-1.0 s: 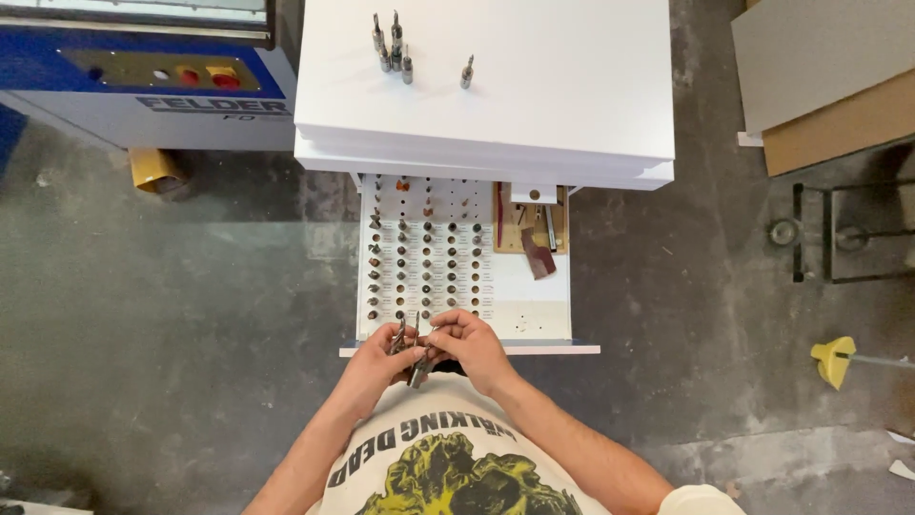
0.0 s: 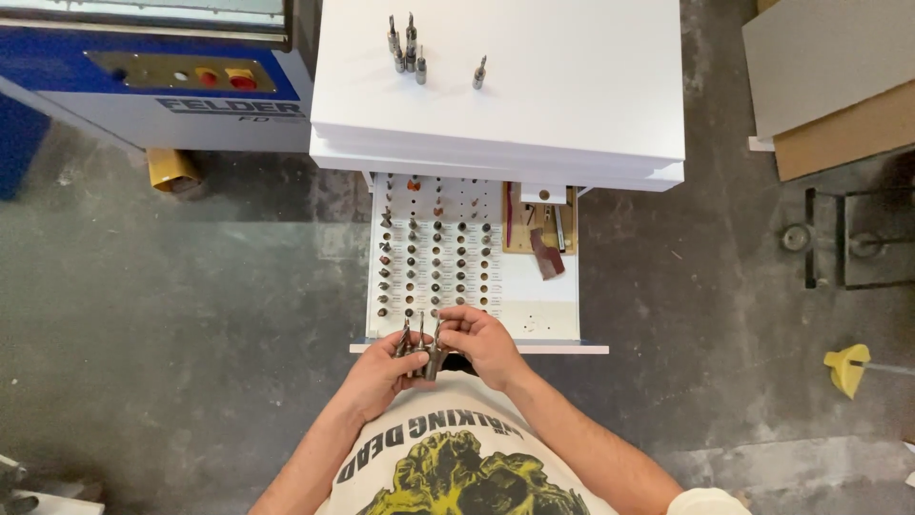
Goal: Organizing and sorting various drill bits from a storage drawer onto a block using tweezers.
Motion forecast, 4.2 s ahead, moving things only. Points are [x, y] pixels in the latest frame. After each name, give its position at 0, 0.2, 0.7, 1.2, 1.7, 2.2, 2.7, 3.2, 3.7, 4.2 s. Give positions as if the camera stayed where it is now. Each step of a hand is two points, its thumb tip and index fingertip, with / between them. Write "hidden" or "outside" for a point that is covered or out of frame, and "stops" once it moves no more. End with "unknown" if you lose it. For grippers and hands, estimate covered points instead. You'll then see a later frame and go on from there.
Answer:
bunch of metal drill bits: [403, 345] [404, 343] [391, 346] [384, 340] [382, 344] [386, 346] [391, 349] [382, 348] [355, 360] [343, 363]
thin drill bit with dark thick shank: [433, 353] [433, 354] [430, 354] [429, 354] [431, 361] [438, 361] [439, 369] [481, 318] [534, 296] [537, 303]
drill bit with silver shank: [422, 338] [421, 338] [409, 343] [401, 337] [400, 340] [404, 344] [409, 348] [400, 353] [373, 360] [365, 355]
left hand: [431, 357]/[431, 338] [430, 356]/[431, 338] [419, 361]/[410, 350] [414, 355]/[403, 344] [412, 356]/[404, 345] [416, 359]/[408, 348] [419, 365]/[411, 352] [404, 353]/[405, 342] [372, 352]/[384, 349] [354, 348]/[372, 337]
right hand: [441, 336]/[440, 315] [437, 337]/[437, 316] [441, 331]/[438, 326] [444, 333]/[446, 331] [456, 353]/[454, 353] [478, 340]/[476, 346] [466, 359]/[462, 355] [508, 318]/[506, 324] [558, 300]/[553, 305] [559, 305]/[556, 311]

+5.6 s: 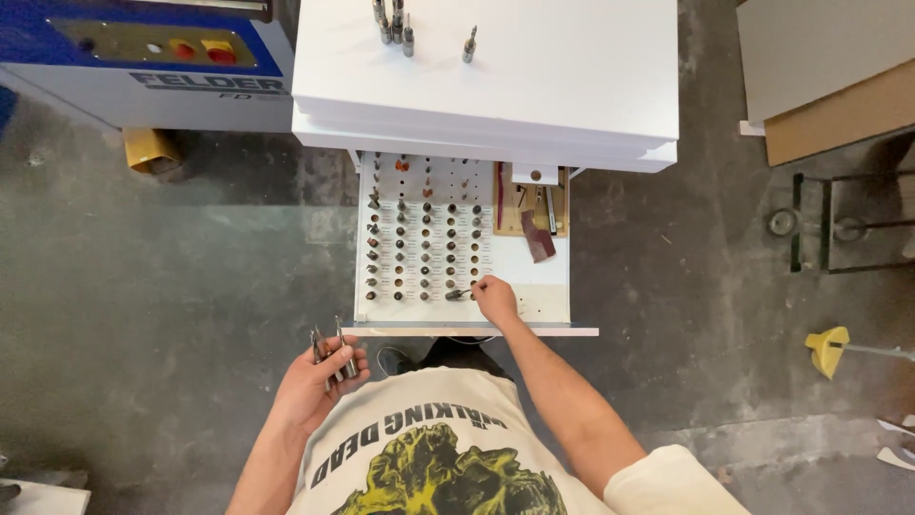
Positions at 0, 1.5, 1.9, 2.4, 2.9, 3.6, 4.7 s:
bunch of metal drill bits: [322, 355] [381, 345] [382, 367] [375, 377] [375, 376] [376, 347] [402, 320]
drill bit with silver shank: [345, 352] [403, 347] [414, 379] [409, 386] [407, 386] [412, 355] [439, 325]
left hand: [346, 348]/[354, 341] [404, 348]/[412, 340] [409, 384]/[408, 374] [400, 386]/[405, 379] [402, 385]/[405, 381] [400, 346]/[405, 351] [423, 322]/[429, 322]
right hand: [474, 285]/[473, 294] [449, 341]/[445, 329] [422, 363]/[421, 365] [421, 371]/[418, 355] [417, 370]/[419, 350] [441, 331]/[436, 338] [467, 315]/[466, 320]

